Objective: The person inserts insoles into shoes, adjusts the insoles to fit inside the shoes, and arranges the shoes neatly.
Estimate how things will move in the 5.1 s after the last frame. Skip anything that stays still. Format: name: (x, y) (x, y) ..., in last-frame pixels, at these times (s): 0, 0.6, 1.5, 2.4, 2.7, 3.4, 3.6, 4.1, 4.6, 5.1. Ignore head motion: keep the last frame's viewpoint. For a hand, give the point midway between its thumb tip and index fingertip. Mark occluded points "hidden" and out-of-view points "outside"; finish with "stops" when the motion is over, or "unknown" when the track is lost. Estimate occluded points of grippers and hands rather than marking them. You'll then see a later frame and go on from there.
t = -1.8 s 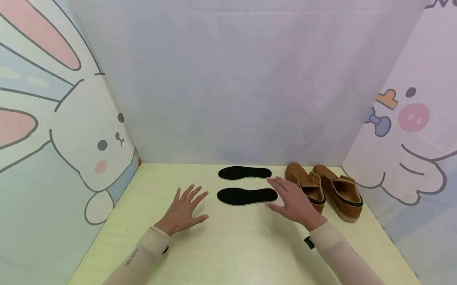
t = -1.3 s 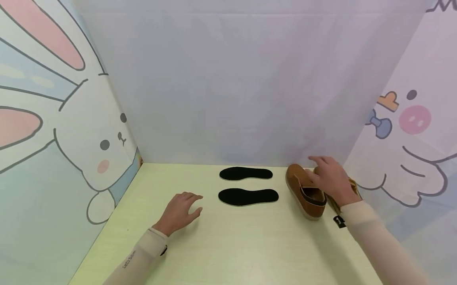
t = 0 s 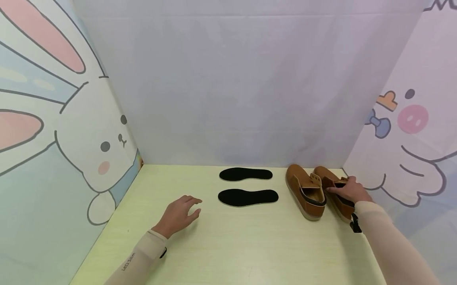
brown leather shoe: (340, 195) (339, 195) (331, 168) (275, 177) (260, 193) (253, 221) (253, 221) (252, 213) (250, 209) (252, 207)
left hand: (199, 209) (198, 209) (198, 208) (195, 209) (195, 208) (195, 209) (196, 210) (199, 210) (215, 204) (263, 206)
right hand: (345, 187) (346, 186) (339, 160) (281, 173) (268, 189) (258, 219) (258, 220) (256, 210) (253, 205) (262, 207)

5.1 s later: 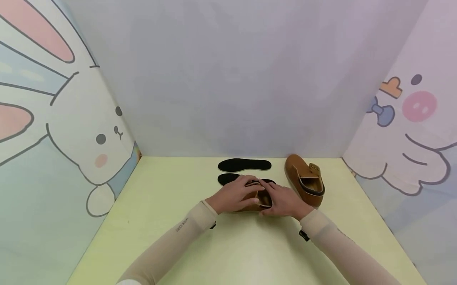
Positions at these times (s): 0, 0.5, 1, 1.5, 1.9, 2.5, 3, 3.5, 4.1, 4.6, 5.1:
left hand: (261, 198) (255, 188) (244, 188) (231, 191) (227, 193) (245, 193) (244, 196) (251, 195) (248, 201) stops

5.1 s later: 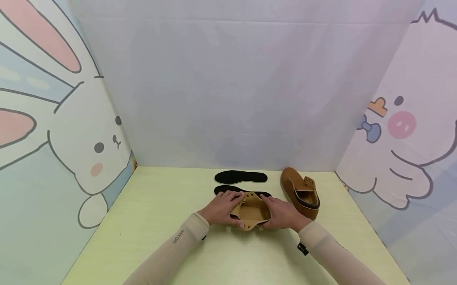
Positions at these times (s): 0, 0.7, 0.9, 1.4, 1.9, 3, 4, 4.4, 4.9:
black insole: (241, 176) (241, 176) (241, 176) (242, 176) (253, 179) (252, 179) (257, 171) (261, 167) (269, 174)
right hand: (261, 214) (254, 181) (251, 174) (257, 182) (269, 187) (256, 184) (260, 177) (265, 172) (277, 179)

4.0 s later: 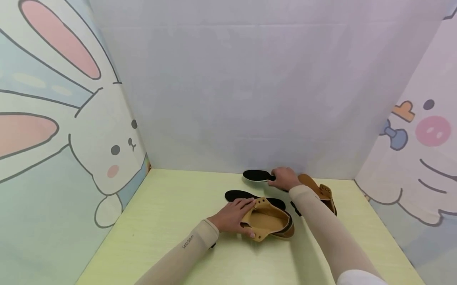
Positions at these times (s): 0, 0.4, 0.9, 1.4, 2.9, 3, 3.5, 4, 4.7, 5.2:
black insole: (268, 177) (274, 173) (281, 180) (285, 196) (270, 215) (269, 215) (262, 217) (258, 217) stops
right hand: (272, 182) (277, 178) (289, 186) (303, 203) (283, 219) (279, 220) (272, 222) (265, 222) (257, 221) (256, 222)

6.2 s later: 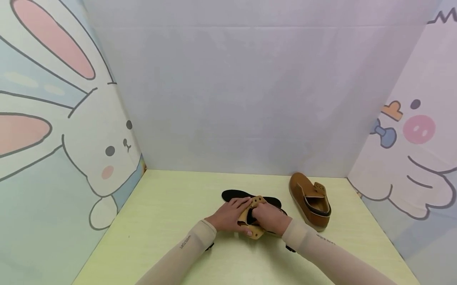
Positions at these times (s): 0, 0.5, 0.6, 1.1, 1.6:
right hand: (256, 226) (262, 229) (262, 229) (266, 228) (272, 229)

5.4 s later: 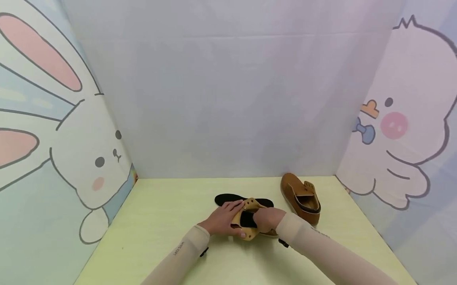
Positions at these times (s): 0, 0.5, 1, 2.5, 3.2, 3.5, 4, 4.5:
black insole: (248, 219) (249, 219) (249, 219) (258, 223) (258, 223) (258, 223) hidden hidden
right hand: (261, 232) (265, 229) (258, 219) (258, 207) (255, 210) (251, 217) (258, 220) (259, 220)

